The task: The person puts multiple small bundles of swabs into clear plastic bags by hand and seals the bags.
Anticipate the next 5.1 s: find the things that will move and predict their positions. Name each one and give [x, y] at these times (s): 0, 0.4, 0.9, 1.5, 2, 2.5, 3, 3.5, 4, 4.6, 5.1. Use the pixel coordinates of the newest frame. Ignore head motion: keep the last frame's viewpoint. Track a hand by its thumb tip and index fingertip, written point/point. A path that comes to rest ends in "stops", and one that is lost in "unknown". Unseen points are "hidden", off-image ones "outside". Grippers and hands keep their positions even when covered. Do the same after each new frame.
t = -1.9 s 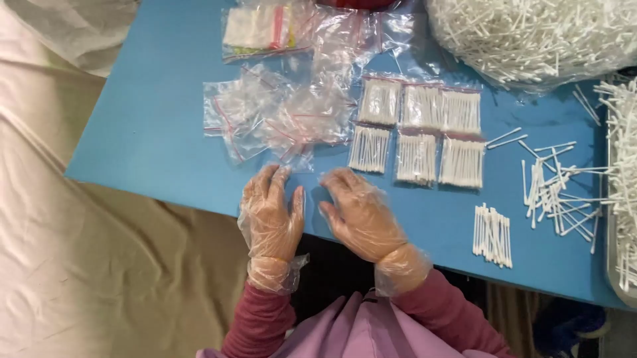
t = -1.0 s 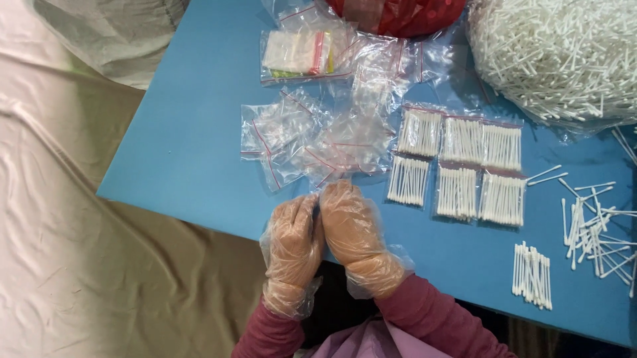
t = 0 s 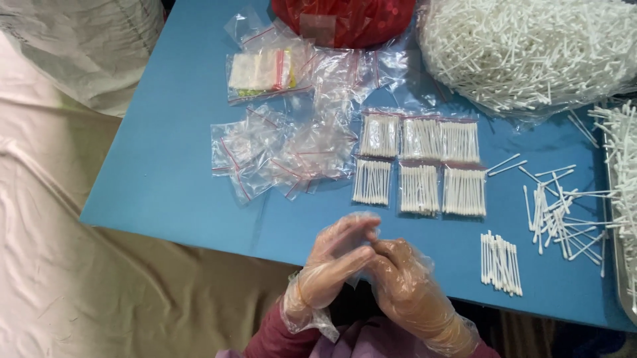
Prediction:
small clear zip bag with red seal: [366, 242] [401, 255] [481, 266] [481, 269] [488, 256] [501, 250] [490, 248] [472, 240] [461, 231] [495, 246] [490, 252]
left hand: [370, 250]/[377, 224] [434, 260]/[429, 240] [486, 262]/[492, 262] [473, 247]/[490, 248] [471, 260]/[476, 232] [481, 273]/[483, 258] [458, 259]/[464, 264] [444, 256]/[458, 243] [426, 228]/[432, 211] [490, 268]/[496, 246] [448, 243]/[452, 264]
right hand: [372, 262]/[363, 254] [444, 265]/[450, 256] [487, 268]/[491, 263] [479, 290]/[473, 289] [516, 286]/[510, 284] [483, 268]/[477, 264] [475, 267]/[473, 273] [471, 268]/[472, 271] [455, 288]/[446, 271] [483, 275]/[509, 256] [520, 274]/[496, 271]

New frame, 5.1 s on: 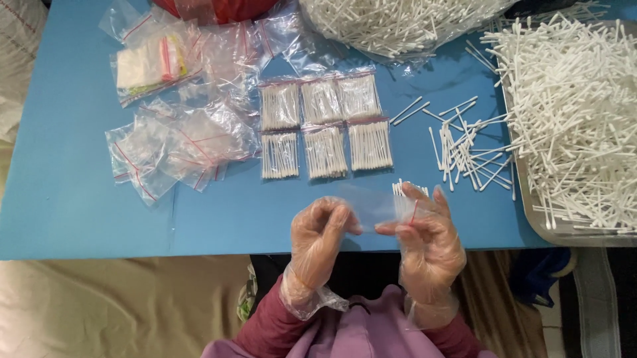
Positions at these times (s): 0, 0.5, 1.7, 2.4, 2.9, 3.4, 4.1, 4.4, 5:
small clear zip bag with red seal: [382, 208] [380, 219] [345, 233] [349, 221] [354, 222] [381, 225] [383, 210] [385, 208] [377, 208]
white cotton swab: hidden hidden hidden [423, 205] [444, 200] [400, 227] hidden hidden hidden
white cotton swab: hidden hidden hidden hidden [424, 204] [424, 204] [424, 204] [428, 200] [451, 217]
left hand: [343, 208]/[353, 227] [392, 244]/[368, 198] [367, 231]/[356, 217] [377, 222]/[351, 199] [381, 221]/[353, 205] [394, 215]/[376, 200] [392, 202]/[388, 185] [395, 195]/[388, 191] [406, 226]/[377, 191]
right hand: [405, 224]/[390, 225] [397, 226]/[403, 219] [426, 224]/[428, 227] [421, 194]/[431, 199] [440, 196]/[447, 178] [407, 231]/[418, 232] [454, 209]/[444, 208] [429, 200]/[435, 199] [475, 215]/[497, 206]

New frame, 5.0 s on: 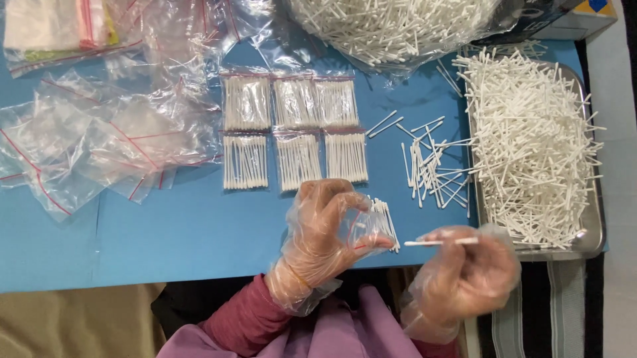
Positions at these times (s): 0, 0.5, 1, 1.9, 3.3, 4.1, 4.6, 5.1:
small clear zip bag with red seal: [362, 227] [353, 231] [346, 235] stops
white cotton swab: hidden hidden [392, 210] [415, 203] hidden hidden hidden hidden
white cotton swab: hidden hidden hidden [398, 222] [406, 201] hidden hidden hidden
white cotton swab: hidden hidden hidden hidden hidden hidden [386, 208] [424, 242]
left hand: [394, 249]/[362, 208] [384, 250]/[354, 213] [376, 243]/[350, 210] [374, 245]/[354, 212] [373, 252]/[349, 210] [370, 251]/[347, 208] [367, 249]/[343, 207] [371, 249]/[348, 210]
right hand: [456, 237]/[479, 231] [415, 218]/[410, 215] [395, 215]/[398, 217] [414, 211]/[417, 191] [410, 204]/[409, 205] [407, 209]/[405, 205] [389, 210]/[390, 215] [435, 234]/[462, 226]

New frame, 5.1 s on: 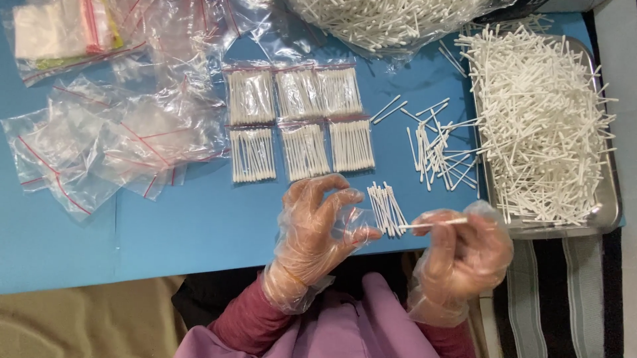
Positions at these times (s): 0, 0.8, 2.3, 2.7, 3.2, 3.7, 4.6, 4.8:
white cotton swab: hidden hidden hidden hidden [397, 195] [417, 210] hidden hidden
white cotton swab: hidden hidden hidden hidden hidden [400, 207] [400, 193] [403, 191]
right hand: [444, 215]/[471, 205] [397, 203]/[400, 206] [385, 240]/[385, 242] [378, 241]/[390, 214] [402, 196]/[405, 204] [426, 192]/[441, 171] [403, 193]/[406, 195] [411, 191]/[410, 197]

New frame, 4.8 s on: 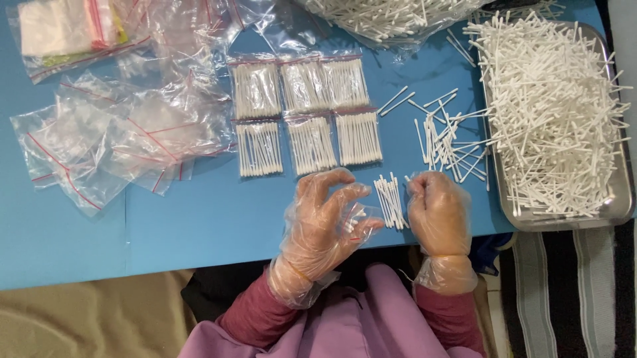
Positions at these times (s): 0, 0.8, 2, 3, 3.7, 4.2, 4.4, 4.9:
white cotton swab: [409, 184] [386, 223] hidden hidden hidden hidden hidden hidden
white cotton swab: hidden hidden hidden [393, 187] [440, 207] hidden hidden hidden
white cotton swab: hidden hidden hidden hidden [398, 193] [398, 193] [396, 190] [413, 181]
left hand: [383, 221]/[367, 190] [386, 228]/[370, 195] [375, 215]/[365, 191] [365, 210]/[359, 187] [372, 212]/[361, 190] [374, 216]/[361, 191] [363, 211]/[356, 186] [366, 213]/[359, 189]
right hand: [417, 184]/[416, 190] [402, 221]/[407, 226] [432, 206]/[460, 196] [395, 190]/[403, 195] [438, 207]/[458, 189] [412, 207]/[414, 198] [396, 189]/[406, 186] [415, 183]/[418, 179]

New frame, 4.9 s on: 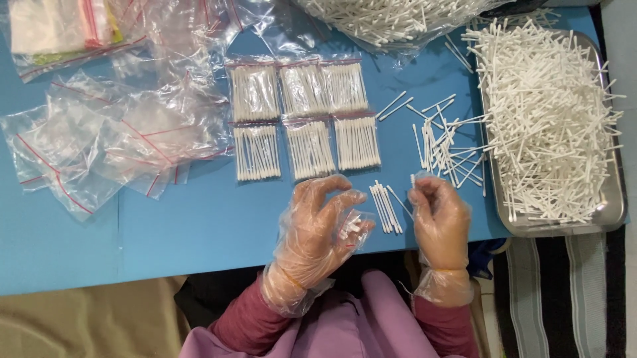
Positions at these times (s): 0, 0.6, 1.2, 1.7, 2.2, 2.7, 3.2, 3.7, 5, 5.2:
small clear zip bag with red seal: [352, 227] [355, 229] [349, 226] [357, 228] [336, 221] [340, 226] [366, 232] [369, 221] [344, 229] [337, 231]
white cotton swab: [414, 187] [365, 229] hidden hidden hidden hidden hidden hidden hidden hidden
white cotton swab: [400, 203] [400, 203] [398, 189] [403, 238] hidden hidden hidden hidden hidden hidden
white cotton swab: hidden hidden hidden hidden hidden [388, 197] [439, 227] hidden hidden hidden
left hand: [368, 220]/[362, 196] [370, 242]/[364, 199] [367, 218]/[356, 197] [375, 228]/[364, 199] [359, 218]/[340, 191] [362, 222]/[350, 196] [384, 227]/[375, 203] [388, 214]/[375, 192] [361, 227]/[351, 197] [354, 216]/[342, 199]
right hand: [416, 189]/[419, 184] [365, 236]/[367, 225] [409, 192]/[402, 195] [417, 243]/[438, 235] [384, 204]/[394, 200] [396, 197]/[398, 202] [443, 222]/[458, 217] [417, 205]/[416, 205] [362, 234]/[372, 223] [386, 231]/[399, 237]

